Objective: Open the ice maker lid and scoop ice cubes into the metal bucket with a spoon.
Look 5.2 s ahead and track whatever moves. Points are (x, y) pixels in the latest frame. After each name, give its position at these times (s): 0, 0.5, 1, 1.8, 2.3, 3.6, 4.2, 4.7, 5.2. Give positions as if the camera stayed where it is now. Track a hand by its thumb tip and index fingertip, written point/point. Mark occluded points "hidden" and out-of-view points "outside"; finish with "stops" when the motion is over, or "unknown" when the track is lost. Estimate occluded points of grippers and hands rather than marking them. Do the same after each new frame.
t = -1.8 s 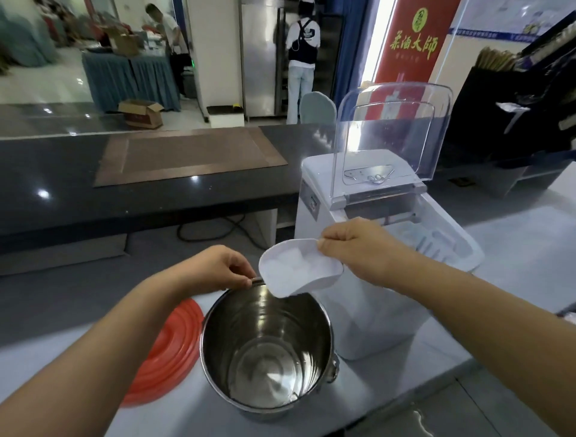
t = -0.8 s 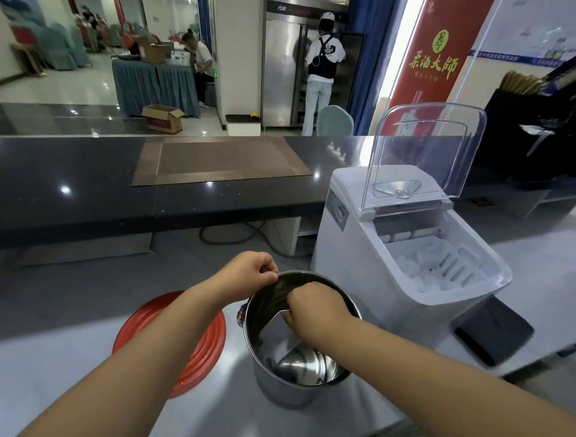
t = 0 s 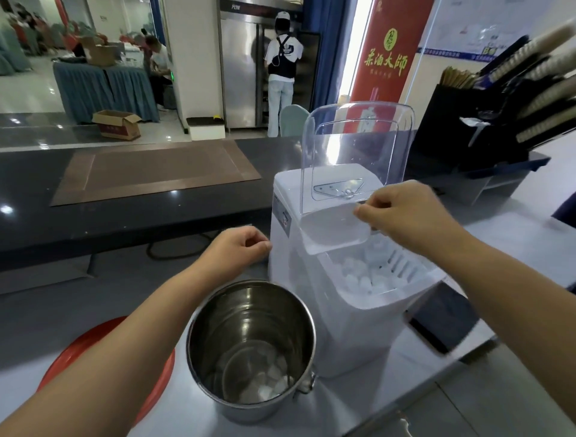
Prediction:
white plastic ice scoop: (335, 227) (396, 249) (391, 261) (375, 273) (373, 268) (361, 243) (300, 255) (234, 310) (231, 358)
left hand: (270, 243)/(271, 248) (307, 215)/(302, 208) (305, 214)/(307, 209) (306, 214)/(308, 209) (306, 215)/(309, 208) (304, 215)/(307, 208) (246, 227)/(254, 225) (198, 260)/(203, 259) (213, 279)/(218, 277)
right hand: (354, 206)/(368, 223) (399, 220)/(406, 226) (392, 232)/(387, 238) (372, 256)/(384, 258) (372, 252)/(379, 256) (378, 232)/(382, 238) (322, 245)/(322, 250) (256, 299)/(256, 303) (246, 328)/(248, 332)

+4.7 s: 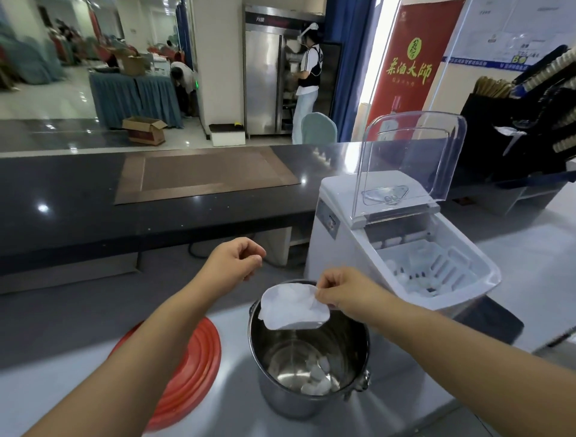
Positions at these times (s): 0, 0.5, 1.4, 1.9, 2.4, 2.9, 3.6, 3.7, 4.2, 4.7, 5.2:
white plastic ice scoop: (294, 306) (286, 353) (340, 277) (436, 248) (438, 264) (433, 272) (423, 275) (421, 276) (413, 267) (415, 257) (363, 255)
left hand: (256, 258)/(263, 257) (269, 277)/(276, 275) (309, 253)/(316, 250) (354, 233)/(352, 224) (358, 219)/(357, 214) (359, 220)/(362, 213) (359, 219)/(362, 212) (359, 219)/(362, 212) (358, 219)/(362, 213) (355, 218)/(360, 210) (303, 219)/(310, 216)
right hand: (314, 296)/(317, 300) (299, 325)/(300, 329) (357, 253)/(362, 258) (453, 222)/(456, 230) (451, 236)/(445, 243) (437, 239)/(442, 246) (428, 250)/(423, 255) (423, 255)/(427, 258) (421, 249)/(423, 252) (431, 248)/(436, 249) (389, 251)/(390, 255)

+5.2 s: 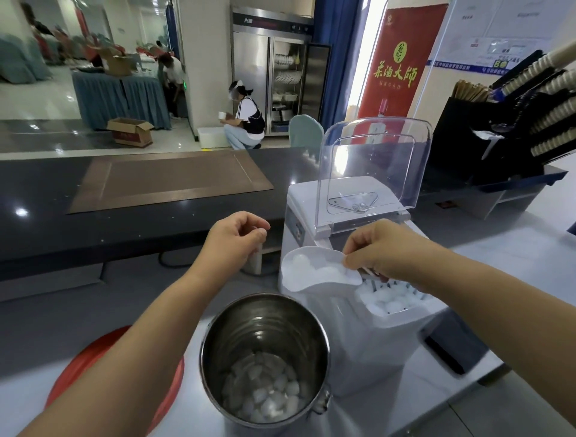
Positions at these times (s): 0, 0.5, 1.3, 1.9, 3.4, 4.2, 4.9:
white plastic ice scoop: (320, 269) (264, 335) (255, 351) (314, 288) (394, 284) (377, 286) (364, 285)
left hand: (261, 230)/(267, 226) (229, 245)/(235, 242) (239, 251)/(245, 249) (285, 242)/(290, 239) (320, 226)/(323, 220) stops
right hand: (347, 265)/(347, 270) (301, 314)/(293, 323) (280, 319)/(276, 319) (336, 268)/(345, 273) (402, 253)/(403, 260) (382, 261)/(386, 266) (373, 269)/(376, 274)

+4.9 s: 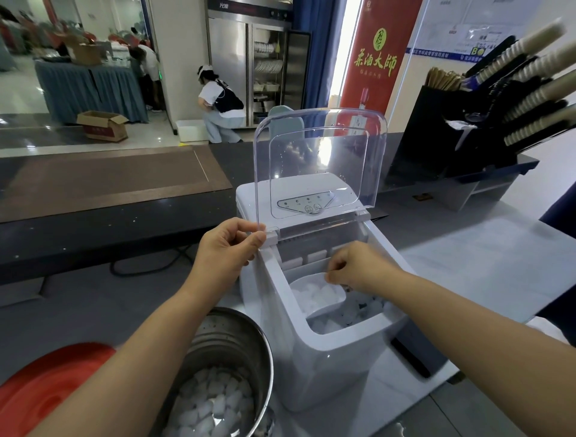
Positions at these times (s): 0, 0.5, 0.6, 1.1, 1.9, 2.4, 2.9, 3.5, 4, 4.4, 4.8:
white plastic ice scoop: (317, 295) (319, 277) (322, 272) (264, 294) (186, 387) (192, 362) (259, 290) (369, 274) (370, 288) (347, 292) (335, 298)
left hand: (261, 234)/(264, 229) (261, 234)/(263, 231) (262, 234)/(263, 230) (221, 230)/(231, 227) (148, 264)/(158, 263) (170, 253)/(181, 252) (215, 239)/(224, 234) (258, 239)/(254, 229) (261, 241)/(262, 229) stops
right hand: (328, 277)/(329, 283) (335, 266)/(338, 274) (338, 265)/(342, 272) (291, 278)/(294, 288) (219, 356)/(216, 358) (215, 324)/(221, 331) (286, 268)/(293, 277) (393, 243)/(382, 251) (371, 248)/(360, 260) (353, 254)/(354, 262) (344, 271)/(349, 275)

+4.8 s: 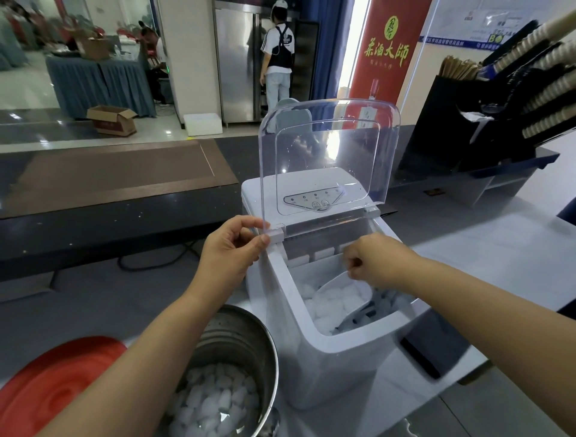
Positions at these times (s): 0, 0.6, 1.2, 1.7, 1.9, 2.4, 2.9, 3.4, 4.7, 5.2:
white plastic ice scoop: (343, 297) (326, 291) (334, 281) (261, 293) (222, 329) (180, 386) (201, 360) (260, 299) (343, 296) (329, 310)
left hand: (266, 238)/(269, 227) (266, 237)/(268, 228) (261, 239)/(267, 226) (198, 248)/(209, 245) (171, 254)/(182, 253) (141, 268)/(152, 269) (165, 260)/(177, 260) (211, 242)/(221, 239) (268, 240)/(270, 226) (267, 241)/(270, 226)
right hand: (352, 269)/(358, 274) (339, 273)/(342, 279) (354, 266)/(356, 274) (292, 278)/(294, 291) (262, 305)/(259, 318) (213, 351)/(212, 353) (230, 317)/(230, 323) (291, 271)/(296, 284) (354, 261)/(355, 268) (337, 289)/(345, 294)

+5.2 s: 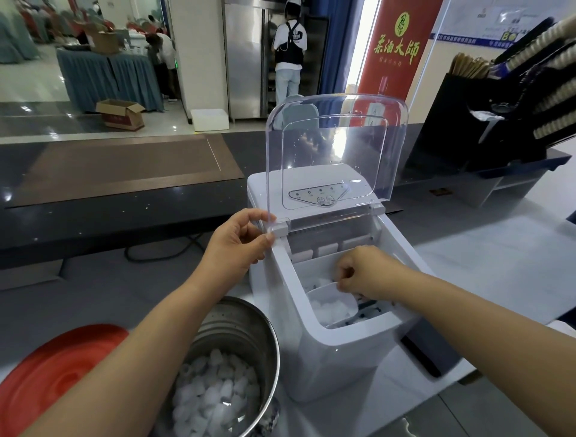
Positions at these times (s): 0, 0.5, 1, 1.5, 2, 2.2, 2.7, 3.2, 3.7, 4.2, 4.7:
white plastic ice scoop: (331, 305) (331, 298) (338, 280) (334, 270) (230, 302) (202, 335) (192, 381) (197, 356) (258, 290) (382, 270) (384, 284)
left hand: (272, 235)/(275, 220) (273, 234)/(277, 220) (273, 235)/(276, 221) (241, 238)/(249, 232) (181, 246)/(186, 237) (160, 248)/(165, 243) (154, 256)/(161, 253) (176, 250)/(184, 244) (213, 233)/(217, 221) (272, 232)/(265, 214) (275, 227)/(276, 219)
right hand: (340, 285)/(348, 289) (344, 281)/(350, 285) (358, 270)/(362, 276) (354, 262)/(359, 269) (260, 294)/(263, 303) (240, 323)/(240, 329) (220, 349)/(220, 347) (224, 318)/(220, 321) (288, 262)/(293, 267) (393, 231)/(390, 234) (379, 244)/(376, 256)

